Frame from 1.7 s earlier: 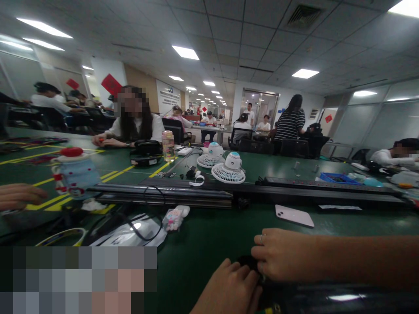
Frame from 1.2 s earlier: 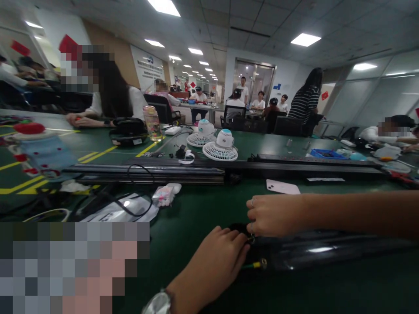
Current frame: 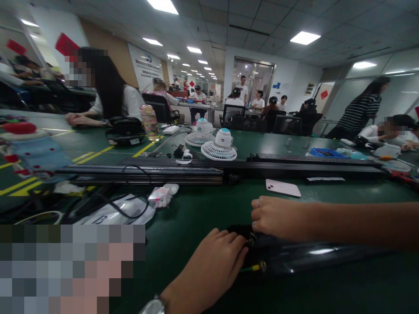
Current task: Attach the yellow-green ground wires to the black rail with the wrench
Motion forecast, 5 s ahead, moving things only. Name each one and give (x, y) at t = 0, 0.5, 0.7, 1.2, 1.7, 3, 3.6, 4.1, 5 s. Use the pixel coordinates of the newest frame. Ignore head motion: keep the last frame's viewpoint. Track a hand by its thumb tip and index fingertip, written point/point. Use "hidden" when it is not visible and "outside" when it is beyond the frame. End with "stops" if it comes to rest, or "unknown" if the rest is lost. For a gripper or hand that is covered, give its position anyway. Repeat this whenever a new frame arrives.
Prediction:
small silver wrench: hidden hidden hidden hidden (257, 233) hidden (257, 234) (258, 234) (269, 239)
left hand: (243, 250)/(246, 254) (243, 250)/(246, 255) (241, 249)/(245, 253) (240, 248)/(245, 251) (243, 250)/(246, 253) (238, 247)/(243, 252) (242, 249)/(242, 256) (241, 249)/(244, 254) (246, 258)/(245, 259)
right hand: (261, 230)/(267, 233) (263, 233)/(268, 236) (262, 234)/(262, 236) (267, 231)/(261, 231) (269, 231)/(264, 236) (263, 233)/(263, 234) (268, 229)/(262, 236) (268, 229)/(264, 235) (273, 237)/(266, 242)

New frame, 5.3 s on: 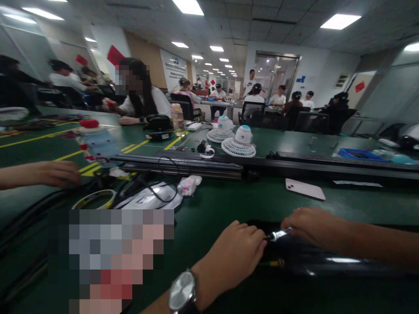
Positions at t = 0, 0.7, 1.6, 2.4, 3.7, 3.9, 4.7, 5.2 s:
small silver wrench: (282, 234) (282, 234) hidden hidden hidden (290, 224) (298, 228) (301, 230)
left hand: (265, 245)/(265, 247) (270, 254)/(263, 253) (266, 244)/(264, 247) (266, 239)/(263, 247) (276, 267)/(262, 261) (270, 256)/(262, 256) (267, 244)/(264, 248) (273, 256)/(263, 256)
right hand: (297, 232)/(288, 237) (293, 227)/(288, 237) (273, 223)/(273, 224) (268, 232)/(277, 234) unknown

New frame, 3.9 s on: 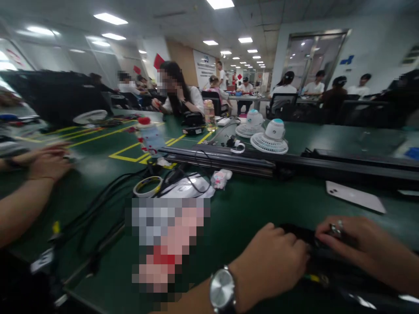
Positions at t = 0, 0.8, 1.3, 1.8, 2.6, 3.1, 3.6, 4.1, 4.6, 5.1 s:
small silver wrench: (336, 231) (349, 238) (353, 241) (356, 245) (349, 241) (340, 241) (337, 241) (342, 240) (345, 239) (341, 241)
yellow-green ground wire with ring terminal: hidden (305, 238) (311, 249) (310, 244) (308, 237) stops
left hand: (309, 263)/(299, 260) (305, 249)/(301, 252) (314, 263)/(299, 260) (310, 259)/(299, 258) (304, 248)/(303, 253) (307, 251)/(301, 255) (307, 250)/(302, 254) (307, 250)/(302, 253) (311, 253)/(302, 253) (302, 246)/(303, 252)
right hand: (323, 239)/(320, 246) (333, 239)/(327, 240) unknown

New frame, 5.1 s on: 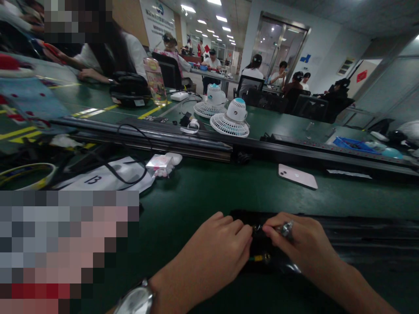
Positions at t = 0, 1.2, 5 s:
small silver wrench: (282, 229) (285, 208) (287, 214)
left hand: (247, 241)/(247, 246) (271, 251)/(276, 242) (281, 269)/(268, 247)
right hand: (268, 228)/(265, 238) (273, 211)/(269, 221) (270, 218)/(267, 230)

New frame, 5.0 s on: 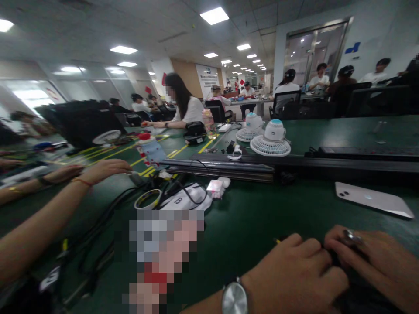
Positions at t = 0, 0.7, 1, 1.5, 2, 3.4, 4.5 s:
small silver wrench: (351, 240) (350, 224) (346, 231) (344, 236) (352, 245) (351, 240) (353, 242)
left hand: (350, 311)/(329, 278) (313, 261)/(317, 265) (308, 262)/(317, 259) (307, 263)/(318, 257) (314, 277)/(315, 257) (313, 263)/(303, 253) (314, 266)/(309, 261)
right hand: (327, 242)/(325, 257) (330, 228)/(332, 239) (327, 232)/(326, 242) (326, 236)/(326, 246) (330, 250)/(326, 251) (337, 244)/(325, 249) (337, 247)/(323, 251)

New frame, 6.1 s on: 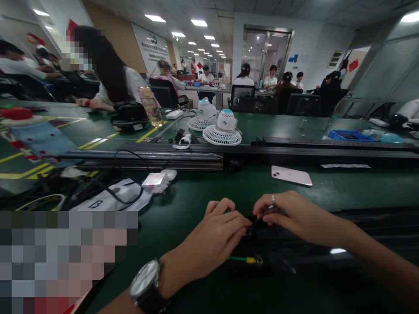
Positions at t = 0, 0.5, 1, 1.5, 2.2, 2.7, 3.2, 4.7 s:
left hand: (244, 231)/(253, 230) (240, 228)/(252, 228) (239, 227)/(252, 229) (239, 227)/(252, 229) (240, 229)/(253, 226) (241, 230)/(253, 226) (241, 229)/(253, 224) (252, 260)/(265, 264)
right hand: (265, 218)/(256, 220) (266, 215)/(259, 218) (259, 210)/(258, 209) (261, 208)/(252, 195) (260, 205)/(250, 195) (261, 206)/(250, 200) stops

